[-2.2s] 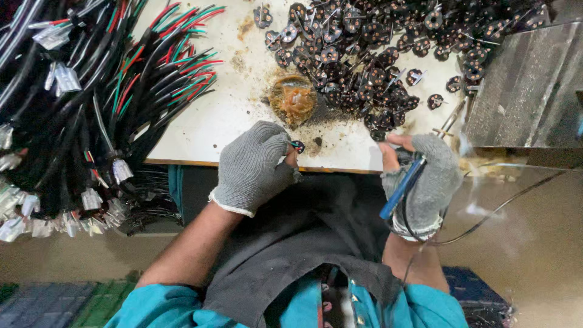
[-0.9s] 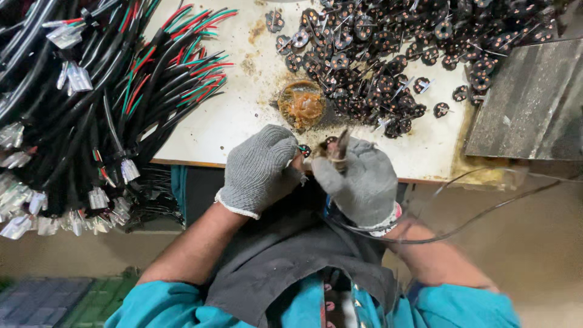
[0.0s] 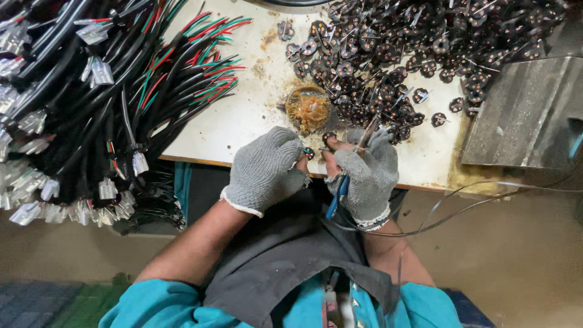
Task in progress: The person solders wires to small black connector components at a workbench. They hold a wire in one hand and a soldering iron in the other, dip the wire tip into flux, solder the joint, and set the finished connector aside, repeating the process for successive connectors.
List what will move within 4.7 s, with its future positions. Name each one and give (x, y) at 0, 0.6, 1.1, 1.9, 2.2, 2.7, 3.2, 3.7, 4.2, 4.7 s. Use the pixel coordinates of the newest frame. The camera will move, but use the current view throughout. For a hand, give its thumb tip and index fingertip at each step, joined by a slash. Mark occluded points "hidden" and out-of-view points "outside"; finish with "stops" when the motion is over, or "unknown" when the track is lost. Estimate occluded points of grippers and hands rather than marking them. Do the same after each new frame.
blue-handled soldering iron: (349, 171) (354, 177) (347, 171) (349, 169) (349, 169) (347, 167) (367, 204) (365, 194) (368, 193) (369, 197)
black cable with round connector attached: (302, 155) (265, 177) hidden hidden hidden hidden hidden hidden hidden hidden
small round black connector: (329, 138) (330, 148) (327, 144) (320, 151) stops
black cable with red and green wires: hidden hidden hidden hidden (131, 112) (78, 171) (285, 209) (291, 211) (288, 193) (289, 196)
black cable with red and green wires: (127, 123) (127, 123) (127, 123) (136, 109) (144, 104) (160, 104) stops
left hand: (304, 159)/(299, 154) (268, 190)/(261, 171) unknown
right hand: (327, 153)/(333, 148) (312, 179)/(336, 166) (337, 165)/(335, 150) (317, 159)/(330, 154) (316, 160)/(328, 151) (315, 159)/(327, 151) (322, 199)/(322, 197) (323, 196)/(324, 195) (322, 194)/(327, 189) (322, 195)/(330, 191)

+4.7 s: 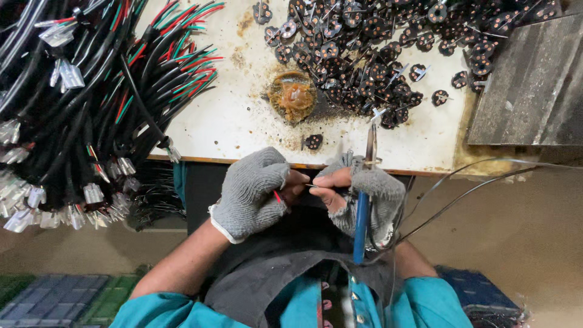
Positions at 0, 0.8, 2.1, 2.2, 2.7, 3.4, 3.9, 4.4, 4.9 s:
blue-handled soldering iron: (365, 187) (360, 184) (348, 193) (348, 195) (348, 200) (337, 205) (344, 200) (334, 202) (335, 201)
black cable with red and green wires: (281, 190) (275, 193) (276, 161) (276, 161) (282, 163) stops
left hand: (296, 194)/(299, 180) (296, 178)/(285, 178) (298, 156)/(290, 155) (298, 156)/(289, 154) (298, 155)/(284, 155) (298, 160)/(291, 153) (297, 164)/(290, 151) stops
right hand: (316, 186)/(323, 182) (318, 180)/(320, 177) (325, 198)/(333, 171) (326, 190)/(332, 178) (334, 198)/(330, 184) (331, 204)/(323, 191) (331, 197)/(327, 185) (322, 196)/(335, 205) (322, 197)/(331, 200)

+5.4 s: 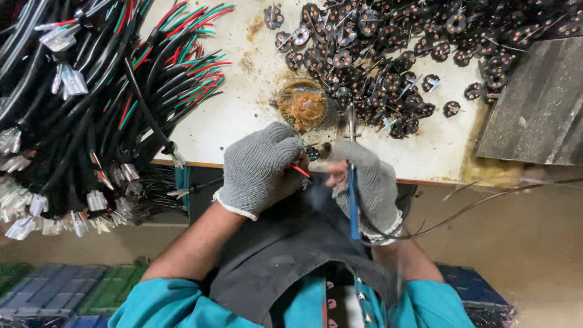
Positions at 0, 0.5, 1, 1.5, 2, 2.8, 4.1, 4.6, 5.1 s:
blue-handled soldering iron: (352, 173) (362, 176) (362, 178) (360, 183) (384, 175) (364, 180) (338, 178) (345, 204) (335, 204)
small round black connector: (312, 152) (311, 153) (315, 157) (301, 139) (253, 97) (296, 141) (308, 153) stops
black cable with red and green wires: (291, 166) (293, 167) (291, 174) (285, 178) (245, 147) (259, 180) (289, 158) stops
left hand: (304, 164)/(297, 156) (306, 176)/(297, 157) (303, 184)/(300, 168) (299, 188)/(292, 183) (279, 142)/(264, 145) (287, 181)/(276, 178) (297, 160)/(290, 154) stops
right hand: (337, 166)/(339, 154) (322, 168)/(323, 157) (342, 166)/(322, 171) (317, 183)/(321, 178) (340, 161)/(354, 156) (320, 169)/(329, 150) (306, 168)/(318, 155) (326, 197)/(325, 186) (325, 204)/(321, 194)

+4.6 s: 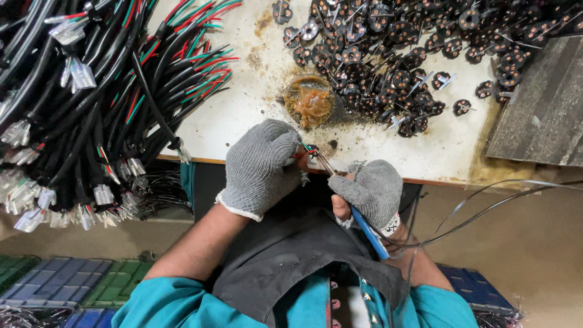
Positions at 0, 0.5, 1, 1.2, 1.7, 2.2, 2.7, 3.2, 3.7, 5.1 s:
blue-handled soldering iron: (351, 202) (340, 202) (346, 201) (340, 201) (342, 201) (344, 203) (342, 200) (419, 173) (435, 156) (368, 165)
small round black connector: hidden hidden hidden hidden hidden hidden hidden hidden (396, 126) (337, 148)
right hand: (332, 195)/(330, 184) (330, 203)/(326, 193) (332, 192)/(329, 186) (328, 197)/(328, 196) (332, 198)/(329, 194) (329, 201)/(336, 204) (334, 196)/(331, 191) (390, 160)/(400, 160) (391, 132)/(424, 130) (342, 156)/(344, 148)

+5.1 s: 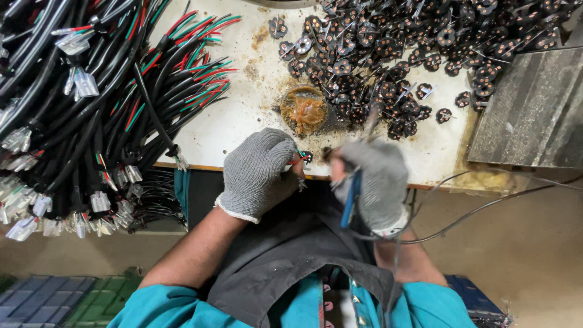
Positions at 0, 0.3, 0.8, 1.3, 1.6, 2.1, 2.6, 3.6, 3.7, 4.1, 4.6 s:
blue-handled soldering iron: (358, 171) (360, 168) (348, 178) (361, 170) (352, 168) (355, 172) (399, 193) (361, 197) (367, 195) (368, 175) (361, 186)
small round black connector: (306, 157) (306, 157) (306, 156) (327, 145) hidden hidden hidden hidden hidden hidden hidden
black cable with red and green wires: (291, 160) (293, 159) (291, 160) (260, 175) outside (270, 8) stops
black cable with red and green wires: (151, 109) (151, 109) (151, 109) (151, 109) (151, 109) (150, 102) (279, 204) (293, 191) (296, 194) (294, 188) (292, 188)
left hand: (299, 163)/(290, 159) (299, 162)/(291, 159) (297, 162)/(291, 157) (252, 182)/(250, 174) (337, 113)/(364, 72) (175, 126)/(141, 106) (254, 223)/(263, 204) (303, 199)/(294, 198) (306, 208)/(302, 193) (304, 192)/(306, 187) (303, 191)/(298, 186)
right hand: (333, 163)/(335, 155) (340, 154)/(336, 145) (334, 169)/(327, 172) (344, 154)/(338, 142) (334, 156)/(332, 146) (317, 165)/(332, 150) (343, 186)/(344, 180) (317, 200)/(321, 191) (321, 200)/(330, 187) (322, 185)/(340, 168) (317, 186)/(321, 183)

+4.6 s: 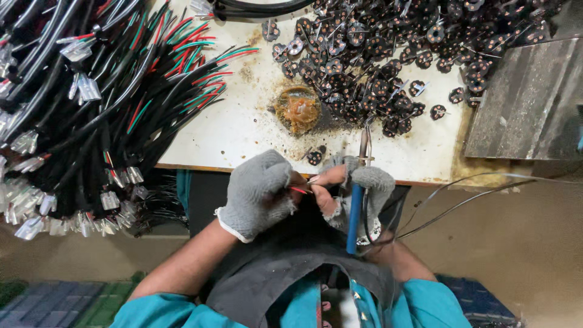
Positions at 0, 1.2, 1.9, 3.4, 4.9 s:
blue-handled soldering iron: (358, 184) (357, 190) (348, 209) (336, 209) (360, 175)
black cable with red and green wires: (290, 187) (287, 171) (292, 168) stops
left hand: (301, 190)/(296, 185) (297, 181)/(293, 169) (303, 176)/(297, 165) (303, 176)/(292, 163) (302, 176)/(293, 162)
right hand: (315, 185)/(319, 182) (326, 206)/(331, 172) (330, 202)/(329, 192) (324, 203)/(322, 206) (332, 170)/(341, 159)

